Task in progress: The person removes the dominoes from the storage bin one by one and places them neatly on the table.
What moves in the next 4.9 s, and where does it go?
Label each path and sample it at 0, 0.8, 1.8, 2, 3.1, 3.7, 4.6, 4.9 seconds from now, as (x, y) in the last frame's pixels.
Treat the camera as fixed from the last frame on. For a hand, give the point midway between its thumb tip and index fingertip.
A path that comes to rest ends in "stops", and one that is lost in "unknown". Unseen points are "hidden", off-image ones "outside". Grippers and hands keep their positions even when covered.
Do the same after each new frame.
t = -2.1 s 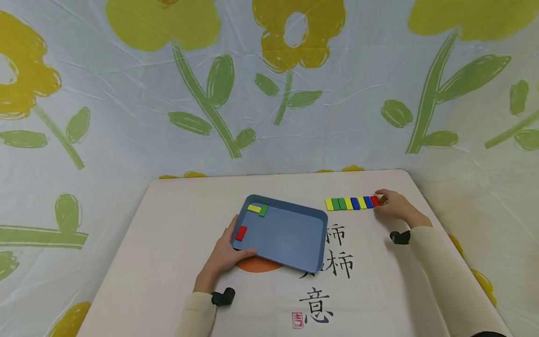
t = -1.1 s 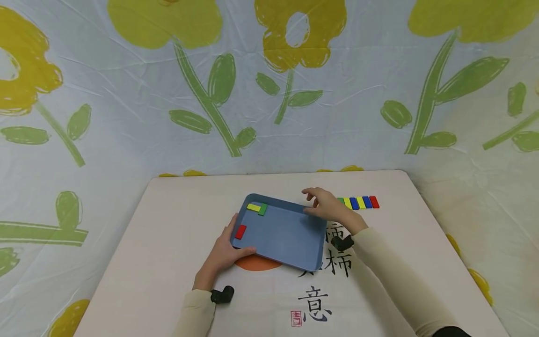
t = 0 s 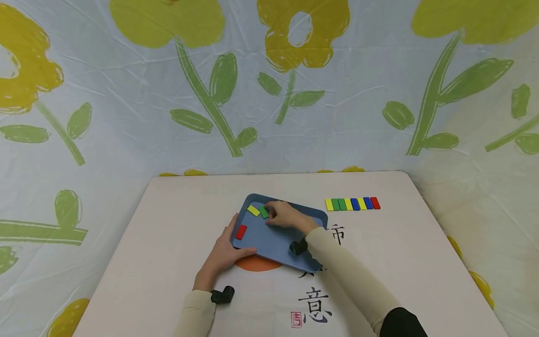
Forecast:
green domino: (264, 212) (259, 215) (263, 212) (269, 212) (338, 194) (372, 196) (383, 201) (382, 202)
right hand: (265, 216) (259, 216) (264, 214) (268, 213) (339, 196) (374, 197) (384, 202) (384, 202)

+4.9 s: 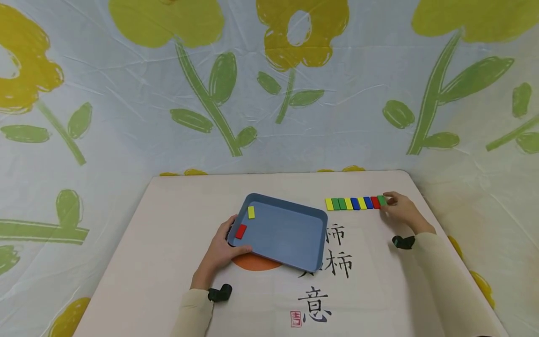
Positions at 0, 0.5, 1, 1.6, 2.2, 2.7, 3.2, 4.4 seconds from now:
right hand: (385, 202) (361, 189) (305, 197) (261, 227) (249, 233) (246, 232) (245, 234) (245, 236)

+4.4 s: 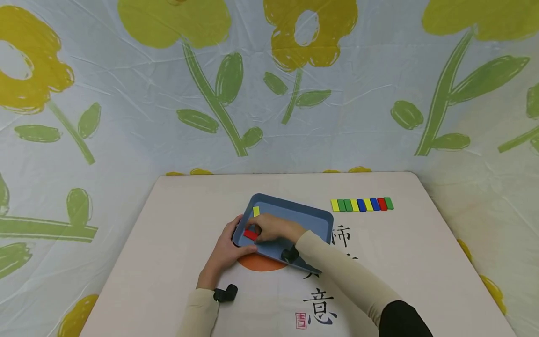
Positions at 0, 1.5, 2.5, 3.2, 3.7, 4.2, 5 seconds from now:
red domino: (250, 235) (331, 197) (385, 198) (396, 200) stops
right hand: (250, 237) (331, 200) (386, 200) (399, 203) (398, 204) (388, 191) (301, 196)

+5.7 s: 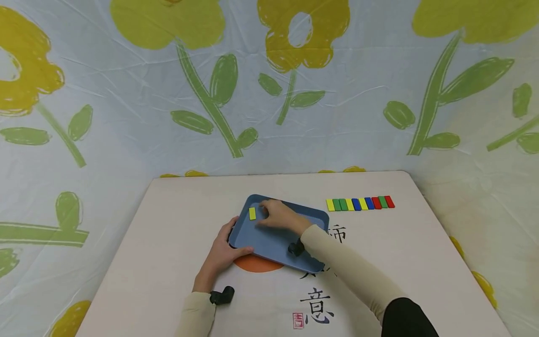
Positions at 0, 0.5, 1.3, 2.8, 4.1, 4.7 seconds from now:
yellow domino: (253, 213) (253, 213) (254, 212) (268, 210) (304, 198) (333, 198)
right hand: (257, 215) (252, 215) (253, 214) (268, 211) (304, 199) (334, 199)

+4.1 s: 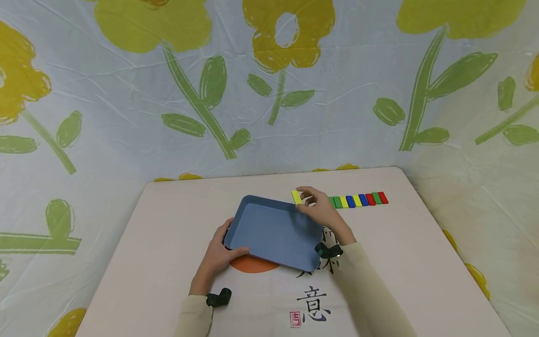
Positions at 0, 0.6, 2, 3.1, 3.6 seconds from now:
yellow domino: (297, 198) (326, 196) (388, 193) (390, 196) (390, 196)
right hand: (297, 198) (327, 197) (389, 194) (392, 199) (393, 200)

